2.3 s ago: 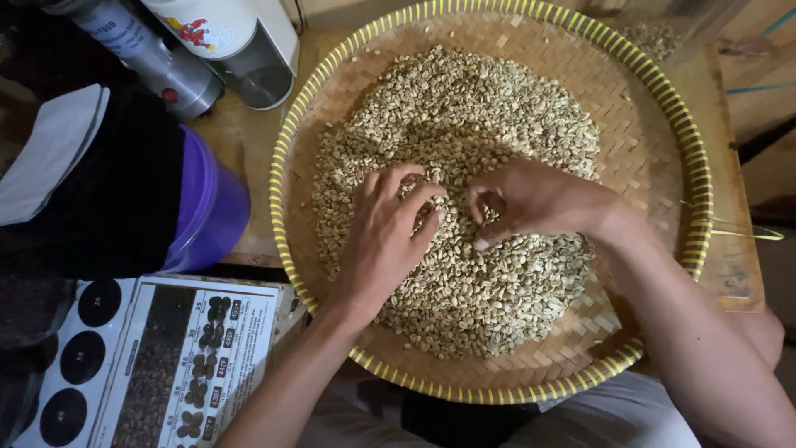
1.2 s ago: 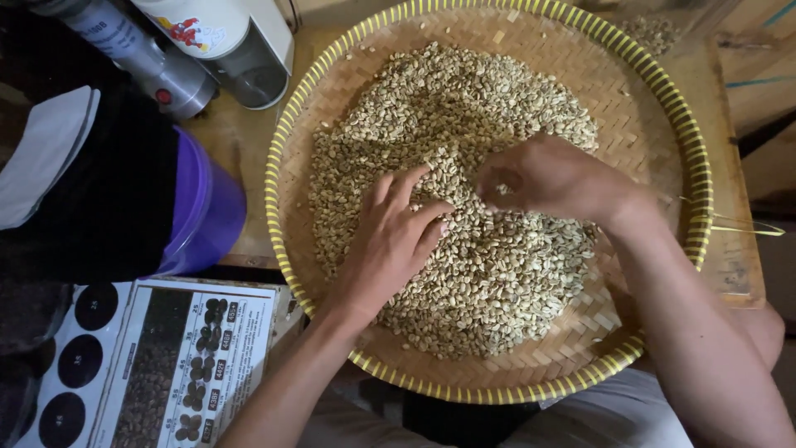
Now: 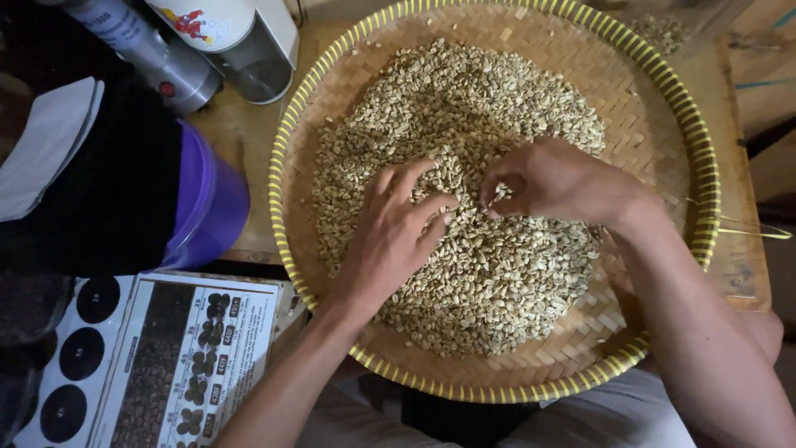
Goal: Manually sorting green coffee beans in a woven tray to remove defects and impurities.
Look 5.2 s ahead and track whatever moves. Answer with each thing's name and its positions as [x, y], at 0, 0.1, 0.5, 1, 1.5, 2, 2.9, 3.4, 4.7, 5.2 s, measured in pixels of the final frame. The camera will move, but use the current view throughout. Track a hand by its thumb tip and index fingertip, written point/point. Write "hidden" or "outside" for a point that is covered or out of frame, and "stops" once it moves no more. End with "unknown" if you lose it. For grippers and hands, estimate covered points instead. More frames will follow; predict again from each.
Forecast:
left hand: [441, 219]/[448, 209] [460, 237]/[460, 220] [440, 218]/[443, 208] [433, 212]/[441, 203] [428, 208]/[437, 199] [443, 216]/[445, 212] [438, 224]/[444, 215] [432, 214]/[444, 206] [425, 209]/[439, 199] [425, 211]/[445, 199]
right hand: [499, 210]/[484, 191] [493, 213]/[481, 191] [488, 206]/[470, 189] [500, 205]/[489, 197] [487, 194]/[484, 183] [472, 253]/[456, 214] [486, 224]/[468, 196] [489, 198]/[468, 181] [497, 236]/[476, 236] [508, 184]/[478, 173]

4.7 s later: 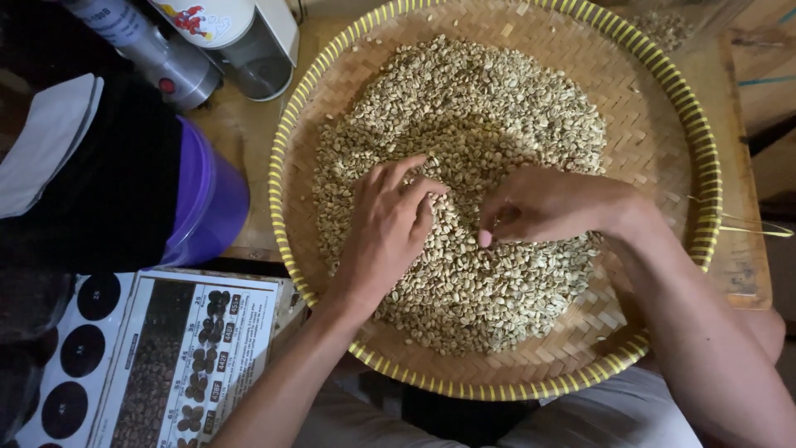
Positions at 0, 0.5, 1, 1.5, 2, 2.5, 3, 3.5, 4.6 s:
left hand: [425, 205]/[439, 195] [424, 207]/[445, 195] [434, 210]/[446, 200] [438, 209]/[444, 199] [433, 213]/[452, 199] [439, 215]/[448, 205] [453, 221]/[458, 213] [442, 209]/[438, 208] [438, 203]/[438, 196]
right hand: [497, 233]/[476, 233] [509, 179]/[478, 168] [499, 184]/[469, 173] [499, 241]/[475, 234] [496, 196]/[478, 190] [507, 175]/[489, 157] [497, 185]/[481, 175] [482, 209]/[464, 185] [476, 226]/[461, 214]

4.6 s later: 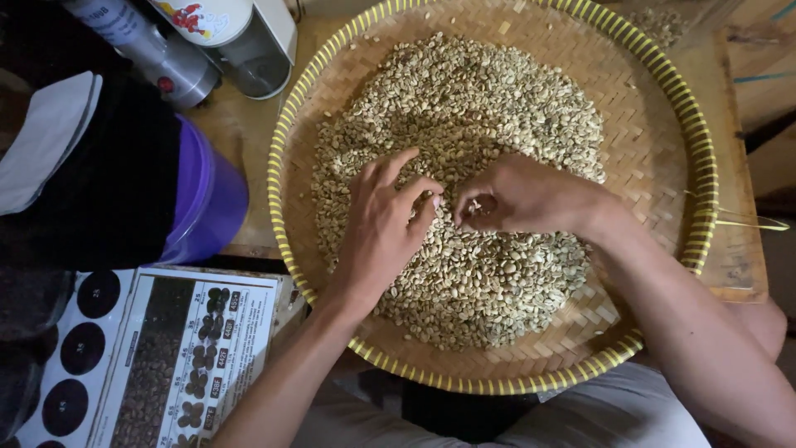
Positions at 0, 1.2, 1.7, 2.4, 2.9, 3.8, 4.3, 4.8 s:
left hand: [434, 200]/[435, 194] [430, 227]/[435, 191] [434, 220]/[437, 192] [464, 291]/[453, 181] [433, 187]/[426, 171] [435, 207]/[431, 171] [420, 188]/[425, 175] [411, 197]/[422, 192]
right hand: [473, 223]/[458, 212] [471, 237]/[446, 222] [464, 219]/[457, 207] [464, 216]/[488, 221] [476, 219]/[467, 231] [477, 237]/[454, 232] [474, 173]/[457, 179] [484, 196]/[465, 191]

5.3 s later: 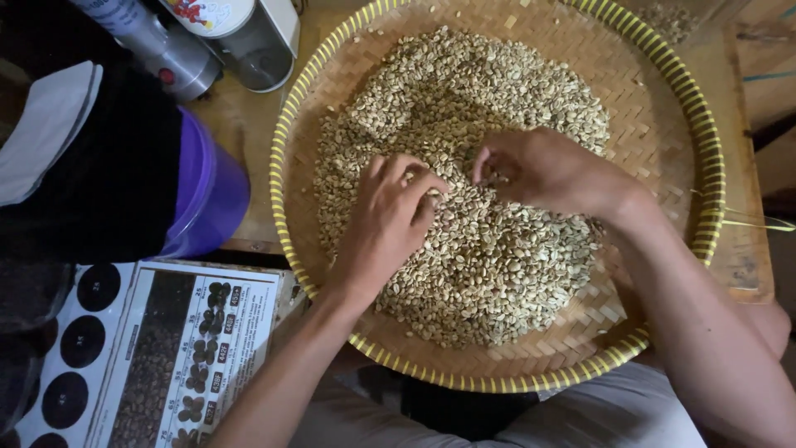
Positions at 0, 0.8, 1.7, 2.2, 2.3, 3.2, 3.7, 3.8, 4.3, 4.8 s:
small handful of green coffee beans: hidden hidden hidden [513, 168] [510, 168] hidden hidden hidden [527, 151] hidden
left hand: [427, 203]/[439, 192] [431, 199]/[433, 190] [432, 198]/[434, 190] [432, 202]/[439, 182] [427, 188]/[432, 172] [424, 195]/[433, 181] [424, 196]/[433, 184] [425, 196]/[435, 183] [459, 228]/[467, 208] [423, 188]/[435, 178]
right hand: [506, 190]/[478, 162] [475, 232]/[452, 214] [466, 246]/[447, 224] [496, 146]/[489, 166] [488, 155]/[482, 170] [465, 225]/[445, 207] [470, 214]/[448, 198] [474, 208]/[452, 189] [505, 131]/[504, 141] [491, 207]/[476, 215]

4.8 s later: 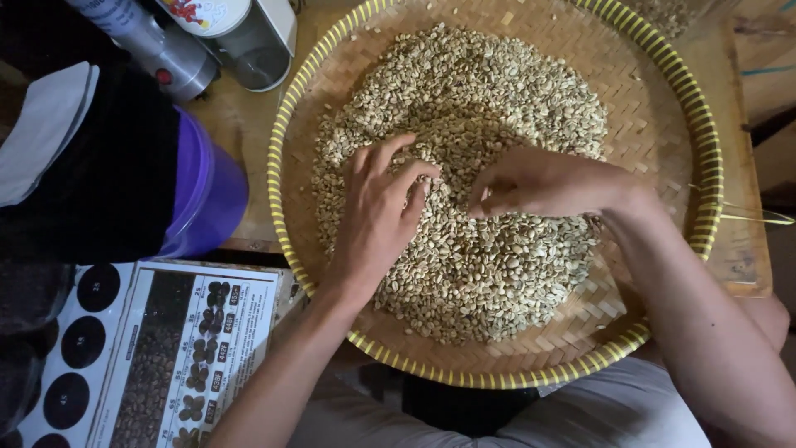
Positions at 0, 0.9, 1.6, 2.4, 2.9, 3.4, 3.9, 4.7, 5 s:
left hand: [419, 186]/[431, 177] [399, 177]/[418, 160] [413, 202]/[419, 195] [417, 200]/[417, 196] [422, 175]/[422, 176] [422, 177]/[429, 172] [414, 199]/[444, 178] stops
right hand: [487, 205]/[473, 213] [487, 169]/[472, 174] [491, 156]/[484, 160] [489, 159]/[480, 161] [461, 177]/[452, 182] [459, 166]/[450, 179] [495, 110]/[495, 139] [467, 184]/[459, 168] [473, 181]/[461, 170]

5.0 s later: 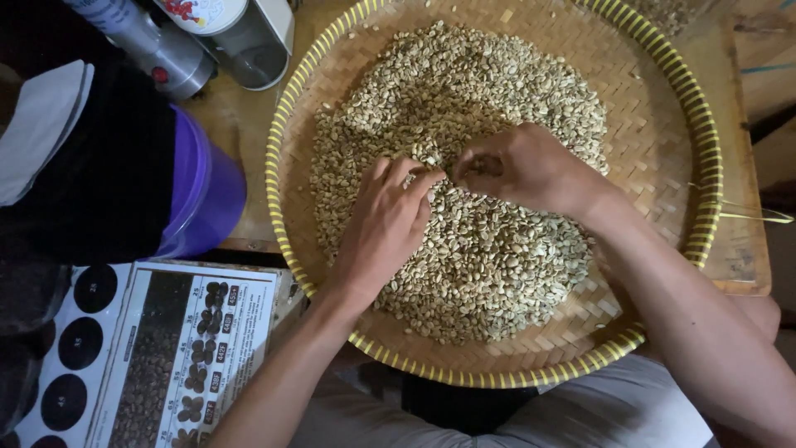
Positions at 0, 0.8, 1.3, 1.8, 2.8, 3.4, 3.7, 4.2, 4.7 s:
left hand: [418, 199]/[441, 178] [419, 198]/[440, 183] [423, 197]/[435, 191] [449, 213]/[447, 202] [423, 199]/[430, 185] [423, 212]/[433, 188] [425, 218]/[434, 187] [425, 214]/[432, 187] [427, 213]/[438, 211]
right hand: [473, 182]/[460, 170] [505, 116]/[484, 133] [481, 174]/[480, 187] [475, 209]/[461, 193] [481, 217]/[454, 206] [465, 216]/[446, 207] [460, 217]/[441, 203] [461, 216]/[449, 197] [490, 124]/[495, 139]

